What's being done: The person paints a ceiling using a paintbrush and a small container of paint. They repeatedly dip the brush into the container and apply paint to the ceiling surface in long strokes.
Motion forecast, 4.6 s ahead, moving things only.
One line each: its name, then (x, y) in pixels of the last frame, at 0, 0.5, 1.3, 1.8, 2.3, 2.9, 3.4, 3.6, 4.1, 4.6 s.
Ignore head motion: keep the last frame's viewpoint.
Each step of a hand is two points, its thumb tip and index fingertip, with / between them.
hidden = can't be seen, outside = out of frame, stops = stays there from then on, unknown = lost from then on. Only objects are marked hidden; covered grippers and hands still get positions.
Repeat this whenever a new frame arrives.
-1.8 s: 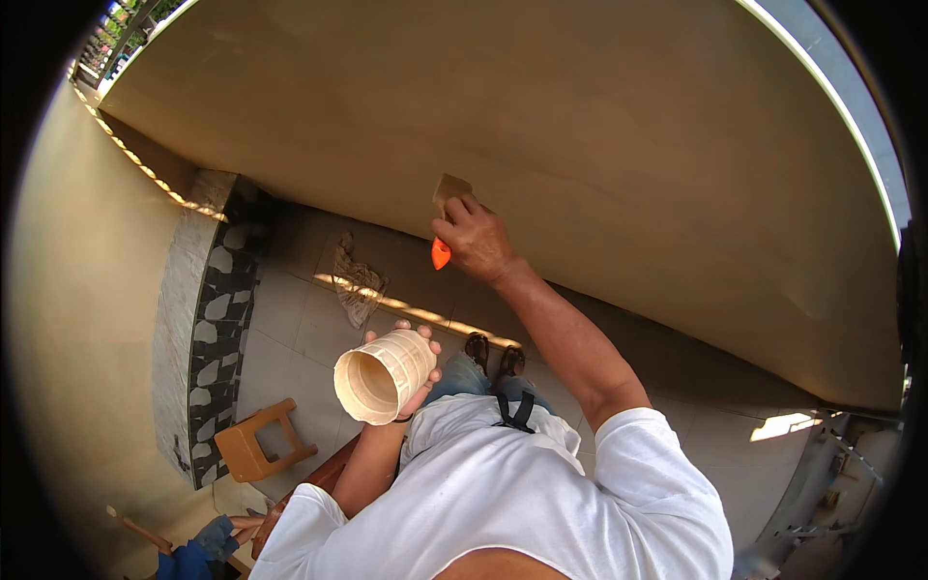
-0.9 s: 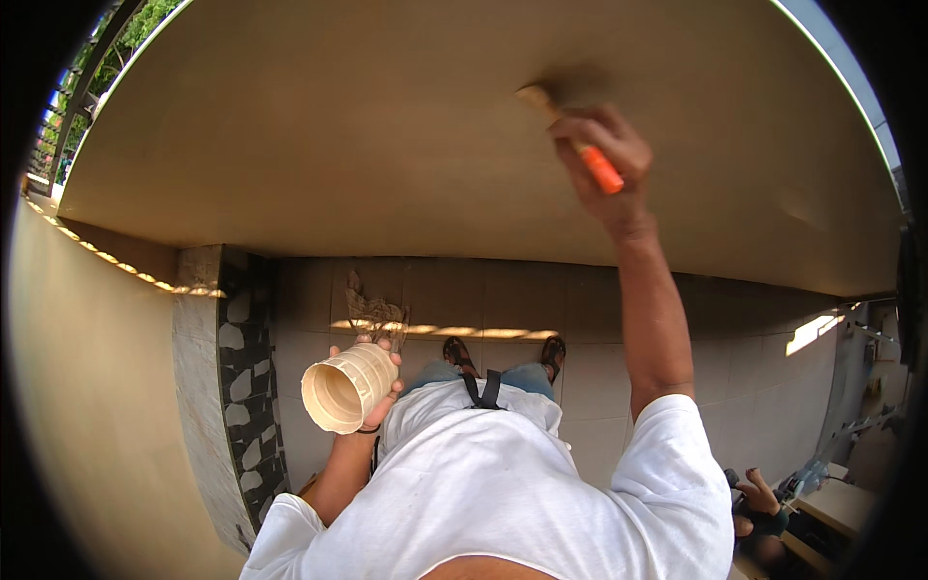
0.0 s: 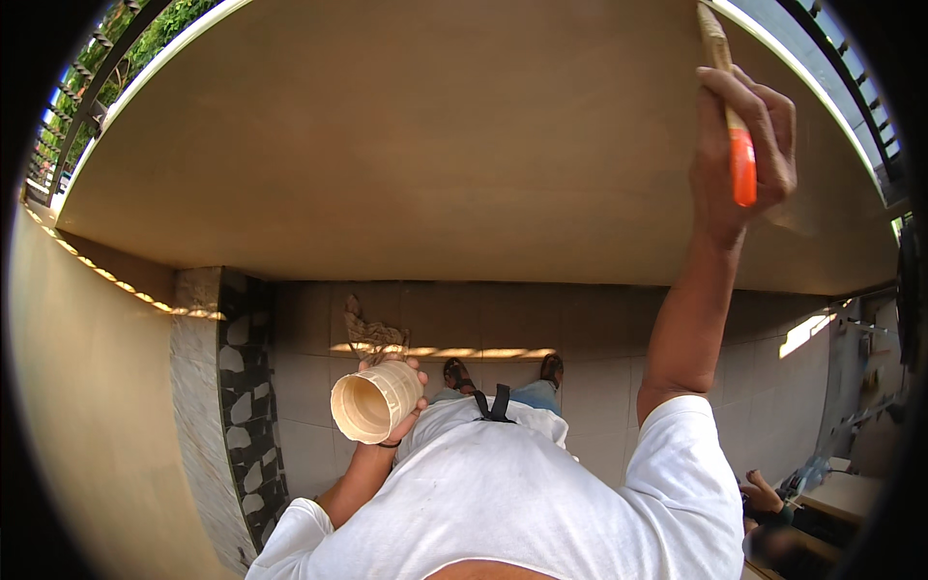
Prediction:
paintbrush with orange-tipped handle: (729, 101) (620, 116) (687, 91) (560, 69) (391, 192) (373, 221) (513, 125) (399, 226) (572, 154) (786, 197)
cream plastic paint cup: (376, 402) (365, 401) (361, 404) (356, 403) (356, 399) (354, 400) (345, 398) (338, 393) stops
left hand: (360, 365)/(391, 358) (347, 364)/(379, 357) (344, 368)/(371, 361) (339, 367)/(367, 358) (337, 361)/(366, 352) (335, 366)/(363, 356) (330, 364)/(360, 356) (326, 355)/(358, 349) (329, 352)/(361, 348) (333, 349)/(368, 346)
right hand: (701, 90)/(705, 78) (606, 123)/(606, 114) (642, 70)/(647, 62) (531, 83)/(534, 65) (391, 195)/(390, 196) (374, 223)/(369, 222) (504, 144)/(499, 123) (396, 227)/(392, 223) (563, 184)/(559, 160) (748, 149)/(754, 147)

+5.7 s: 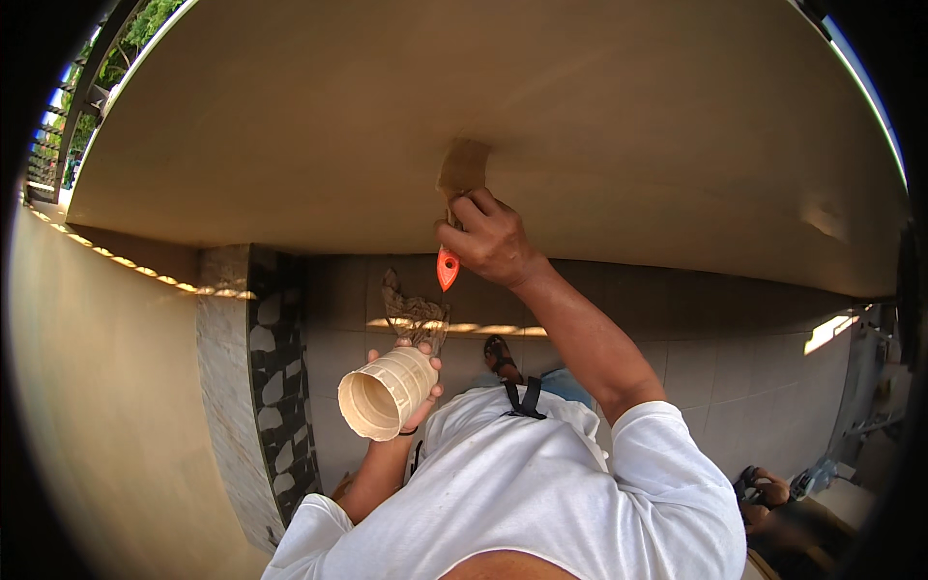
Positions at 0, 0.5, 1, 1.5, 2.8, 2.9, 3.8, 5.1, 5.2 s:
paintbrush with orange-tipped handle: (455, 213) (499, 147) (502, 127) (425, 191) (658, 18) (503, 27) (424, 176) (360, 153) (383, 142)
right hand: (455, 232)/(444, 227) (497, 171)/(486, 172) (491, 136)/(491, 132) (433, 198)/(421, 192) outside (488, 50)/(467, 22) (423, 169)/(413, 164) (386, 144)/(389, 145) (407, 137)/(412, 137)

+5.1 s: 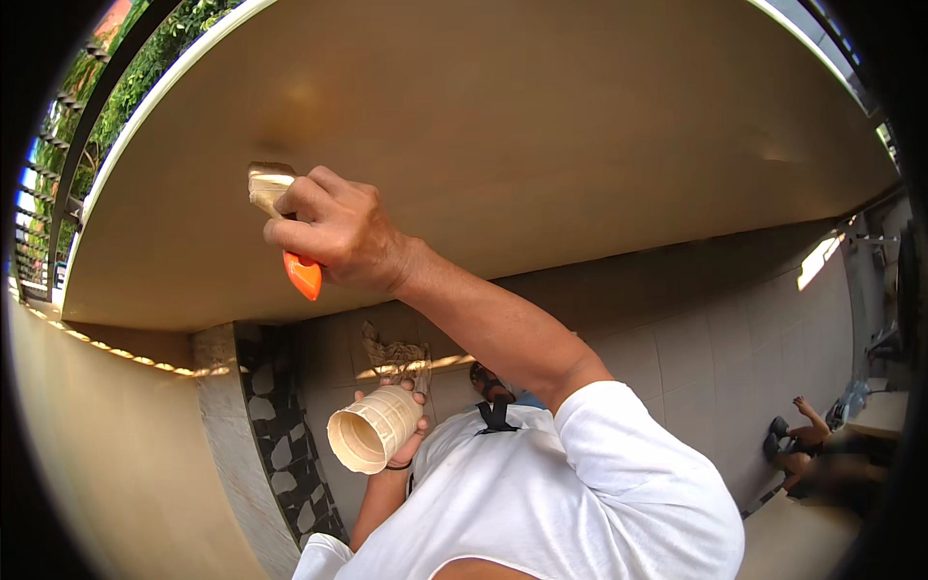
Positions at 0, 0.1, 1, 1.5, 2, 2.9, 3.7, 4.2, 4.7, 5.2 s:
paintbrush with orange-tipped handle: (286, 228) (300, 215) (642, 167) (523, 276) (740, 198) (550, 268) (571, 204) (409, 282) (605, 142) (755, 121)
cream plastic paint cup: (374, 428) (373, 428) (368, 413) (371, 408) (373, 411) (373, 410) (376, 407) (372, 405) (373, 412) (374, 418)
left hand: (354, 395)/(383, 383) (352, 393)/(382, 381) (355, 374)/(388, 369) (365, 365)/(400, 364) (365, 367)/(403, 366) (366, 362)/(406, 364) (365, 364)/(400, 365) (363, 367)/(393, 367) (358, 375)/(390, 372) (358, 381)/(388, 376)
right hand: (306, 215)/(304, 216) (320, 205)/(320, 205) (634, 176)/(644, 172) (542, 268)/(536, 265) (724, 198)/(739, 192) (572, 262)/(567, 259) (573, 212)/(575, 212) (436, 269)/(423, 269) (594, 160)/(591, 147) (720, 81)/(726, 85)

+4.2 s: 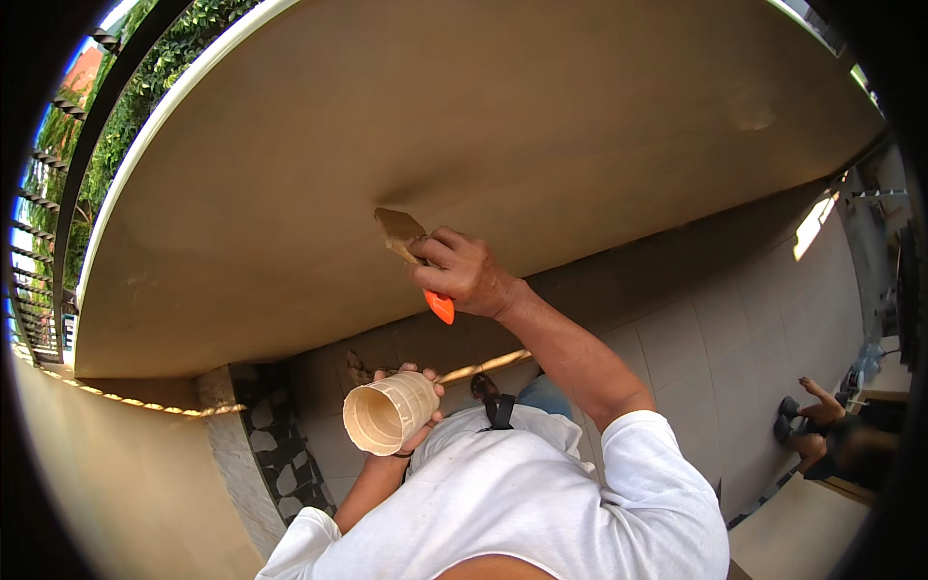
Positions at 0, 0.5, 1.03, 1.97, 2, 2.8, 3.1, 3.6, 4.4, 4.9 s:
paintbrush with orange-tipped handle: (416, 262) (575, 106) (693, 55) (376, 172) (383, 174) (303, 121) (642, 11) (390, 150) (492, 222) (535, 169)
left hand: (376, 374)/(407, 369) (372, 386)/(404, 377) (371, 393)/(402, 382) (377, 387)/(408, 376) (377, 387)/(407, 376) (372, 393)/(399, 375) (378, 394)/(403, 377) (378, 387)/(405, 370) stops
right hand: (440, 249)/(428, 246) (570, 126)/(563, 110) (656, 32)/(660, 31) (387, 165)/(381, 166) (390, 160)/(386, 161) (306, 119)/(301, 113) outside/(630, 4) (415, 163)/(398, 157) (501, 218)/(493, 216) (537, 188)/(531, 179)

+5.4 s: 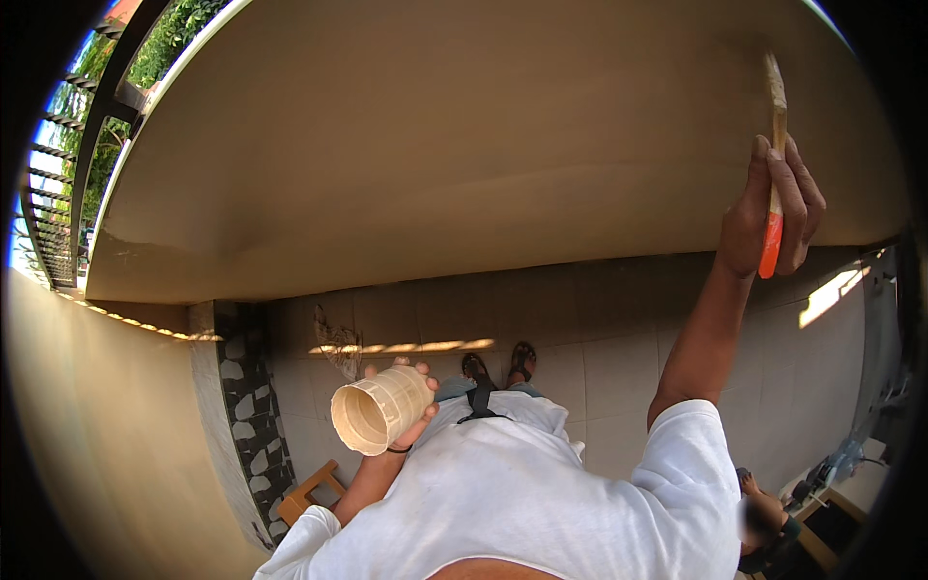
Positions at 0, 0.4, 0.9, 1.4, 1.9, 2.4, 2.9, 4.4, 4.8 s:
paintbrush with orange-tipped handle: (776, 162) (531, 216) (468, 225) (632, 100) (745, 87) (664, 133) (617, 90) hidden outside
cream plastic paint cup: (381, 409) (387, 408) (395, 412) (405, 413) (382, 416) (421, 414) (454, 428) (476, 410) (475, 412)
left hand: (366, 371)/(398, 363) (372, 371)/(402, 363) (377, 376)/(406, 367) (385, 381)/(411, 371) (364, 387)/(390, 376) (411, 374)/(442, 358) (432, 381)/(474, 364) (450, 365)/(491, 351) (449, 371)/(486, 354)
right hand: (723, 139)/(736, 142) (541, 222)/(532, 216) (478, 222)/(466, 218) (607, 115)/(600, 105) (725, 86)/(732, 83) (665, 141)/(664, 135) (624, 109)/(623, 94) unknown

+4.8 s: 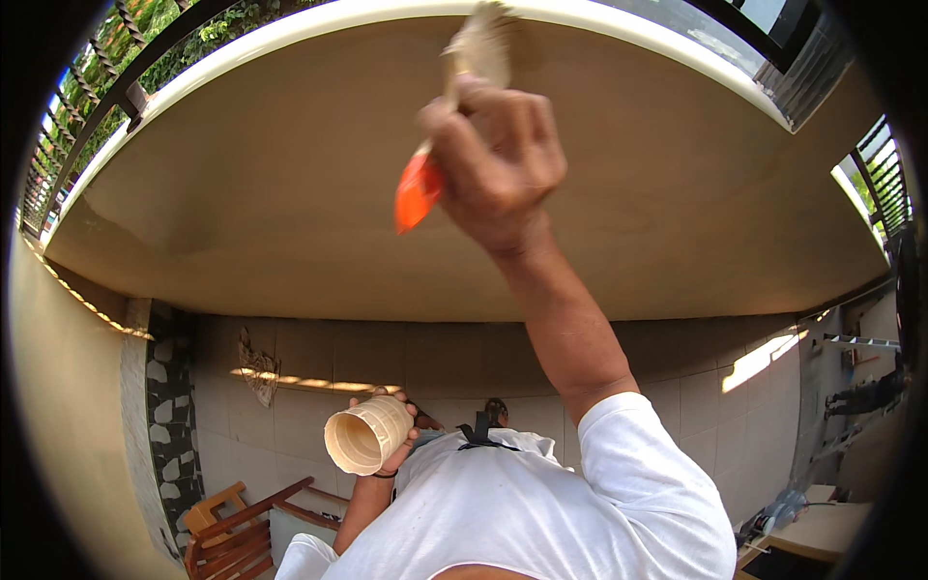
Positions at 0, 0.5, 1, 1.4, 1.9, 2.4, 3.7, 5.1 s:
paintbrush with orange-tipped handle: (450, 116) (750, 161) (716, 181) (531, 271) (652, 208) (670, 206) (543, 269) (637, 217)
left hand: (350, 401)/(378, 391) (347, 400)/(375, 389) (353, 395)/(385, 385) (356, 396)/(390, 387) (355, 402)/(391, 394) (351, 403)/(387, 396) (362, 379)/(400, 382) (359, 393)/(391, 391)
right hand: (456, 132)/(447, 119) (700, 125)/(707, 126) (701, 183)/(712, 184) (542, 273)/(539, 271) (643, 229)/(641, 221) (665, 212)/(669, 210) (550, 274)/(550, 272) (625, 225)/(625, 221)

